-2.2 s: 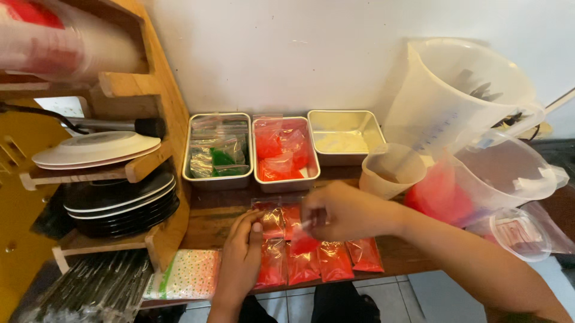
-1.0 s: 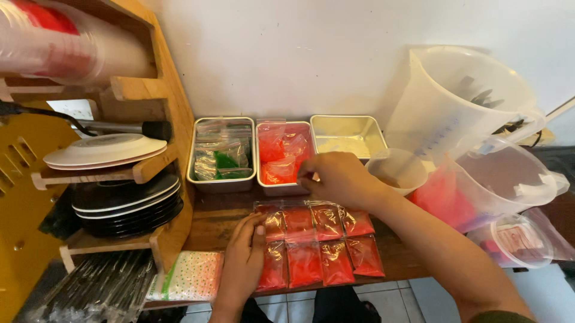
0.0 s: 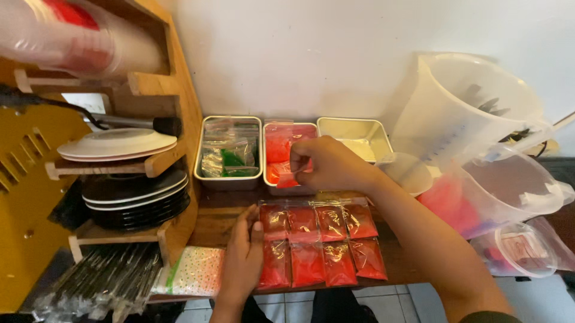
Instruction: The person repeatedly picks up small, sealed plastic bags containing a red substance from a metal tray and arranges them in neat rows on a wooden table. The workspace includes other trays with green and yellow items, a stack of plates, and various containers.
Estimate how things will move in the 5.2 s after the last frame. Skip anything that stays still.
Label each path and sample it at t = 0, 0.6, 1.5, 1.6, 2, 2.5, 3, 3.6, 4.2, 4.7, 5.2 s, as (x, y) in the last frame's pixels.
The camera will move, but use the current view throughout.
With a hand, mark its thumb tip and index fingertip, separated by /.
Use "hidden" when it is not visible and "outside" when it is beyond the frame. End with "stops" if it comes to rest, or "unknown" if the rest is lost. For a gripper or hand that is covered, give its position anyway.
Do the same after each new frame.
small red zip bag: (288, 174) (275, 226) (278, 219) stops
small red zip bag: hidden hidden hidden hidden hidden (281, 147) (340, 226) (340, 265) stops
left hand: (257, 223)/(255, 207) (258, 225)/(260, 210) (270, 228)/(265, 212) (270, 228)/(265, 212) (268, 227)/(266, 214) stops
right hand: (302, 175)/(299, 172) (279, 215)/(279, 210) (287, 171)/(289, 172) (292, 152)/(293, 154) (284, 136)/(282, 131) (289, 133)/(288, 141) (351, 216)/(339, 220) (331, 248)/(334, 242) (316, 157)/(313, 157) (298, 147)/(294, 148) (312, 149)/(310, 152)

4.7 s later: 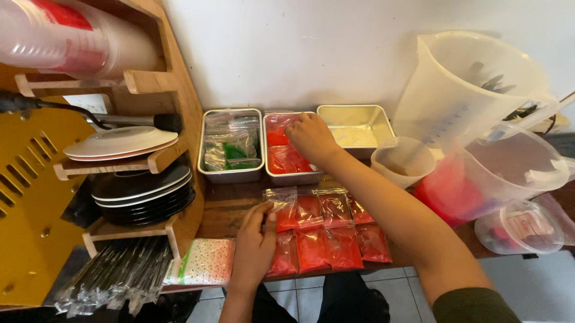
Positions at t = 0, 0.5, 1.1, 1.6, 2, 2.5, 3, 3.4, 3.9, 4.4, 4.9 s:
small red zip bag: hidden (307, 150) (359, 207) (374, 246) stops
small red zip bag: hidden hidden hidden hidden hidden hidden hidden hidden (289, 134) (354, 184) (368, 209)
right hand: (299, 135)/(295, 137) (312, 137)/(311, 140) (365, 191)/(367, 194) (372, 232)/(367, 230) (366, 228)/(366, 219) (374, 226)/(376, 217) (314, 157)/(322, 158) (284, 125)/(280, 118) (287, 124)/(286, 123) (364, 173)/(352, 170) (364, 199)/(375, 201)

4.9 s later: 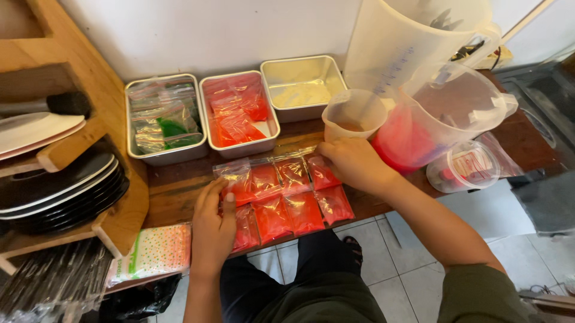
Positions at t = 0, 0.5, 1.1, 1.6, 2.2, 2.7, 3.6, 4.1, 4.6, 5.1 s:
small red zip bag: (322, 169) (319, 170) (307, 180) stops
small red zip bag: hidden hidden hidden (237, 107) (234, 116) (280, 181) (271, 193) stops
small red zip bag: hidden hidden hidden hidden hidden hidden hidden (232, 126) (243, 127) (257, 191)
right hand: (317, 158)/(328, 159) (320, 158)/(310, 150) (261, 122)/(271, 119) (246, 95)/(241, 96) (266, 100)/(258, 93) (301, 176)/(290, 177) (264, 132)/(279, 134) (234, 125)/(230, 125) (246, 122)/(237, 116) (264, 184)/(257, 182)

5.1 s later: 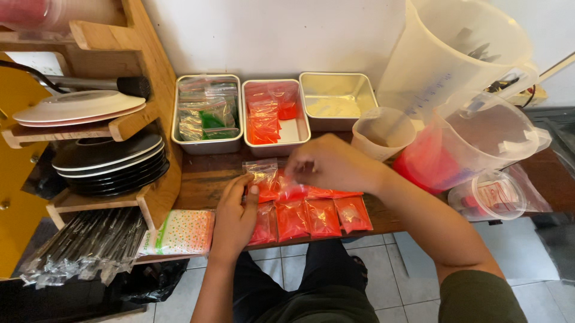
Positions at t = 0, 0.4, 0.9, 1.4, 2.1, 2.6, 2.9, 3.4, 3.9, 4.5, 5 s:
small red zip bag: hidden hidden hidden (285, 109) (285, 107) (287, 107) (280, 170) (263, 211) stops
small red zip bag: hidden hidden hidden hidden hidden hidden hidden hidden hidden (267, 124) (280, 120)
left hand: (255, 187)/(255, 177) (255, 186)/(255, 177) (255, 186)/(255, 178) (255, 187)/(254, 176) (252, 185)/(253, 176) (247, 185)/(251, 175) (235, 184)/(248, 174) (237, 185)/(249, 177) (250, 186)/(252, 177) stops
right hand: (295, 181)/(288, 178) (284, 174)/(283, 163) (291, 169)/(287, 162) (284, 100)/(290, 98) (285, 90)/(283, 95) (292, 96)/(290, 87) (289, 163)/(271, 147) (258, 194)/(249, 178) (268, 127)/(266, 118) (268, 123)/(265, 114) (271, 113)/(269, 108)

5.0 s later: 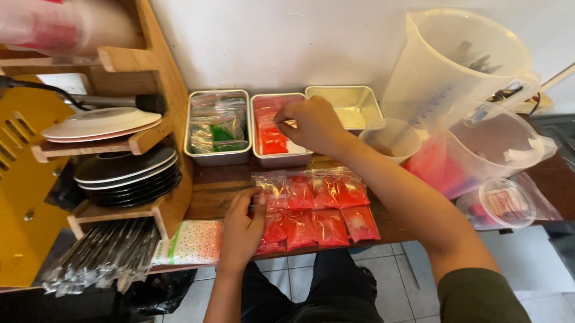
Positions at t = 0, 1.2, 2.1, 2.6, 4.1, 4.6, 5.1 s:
small red zip bag: (287, 133) (300, 222) stops
small red zip bag: hidden hidden (274, 133) (281, 136) (333, 223) stops
left hand: (262, 197)/(262, 189) (266, 200)/(265, 193) (263, 198)/(265, 192) (265, 199)/(267, 193) (267, 199)/(266, 193) (263, 198)/(265, 192) (275, 208)/(275, 193)
right hand: (279, 127)/(277, 121) (299, 191)/(302, 183) (288, 127)/(268, 118) (287, 131)/(281, 131) (326, 194)/(326, 187) (293, 103)/(288, 102) (296, 103)/(292, 103)

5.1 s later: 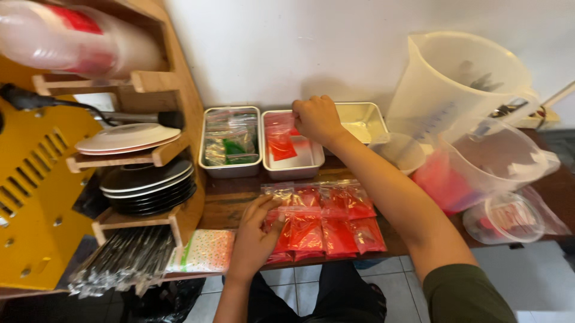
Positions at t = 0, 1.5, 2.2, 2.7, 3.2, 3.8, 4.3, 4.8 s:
small red zip bag: (297, 127) (367, 232) stops
small red zip bag: (281, 143) (281, 143) (281, 143) (279, 146) (281, 131) (301, 207) (304, 200) (305, 200)
left hand: (282, 217)/(283, 203) (297, 236)/(293, 210) (289, 227)/(284, 205) (287, 224)/(282, 204) (289, 223)/(274, 196) (284, 221)/(273, 197) (266, 219)/(257, 191) (268, 217)/(265, 196)
right hand: (304, 118)/(300, 118) (356, 218)/(355, 213) (300, 139)/(294, 136) (286, 135)/(287, 122) (289, 127)/(291, 126) (308, 200)/(304, 194) (310, 194)/(311, 179) (291, 130)/(289, 130)

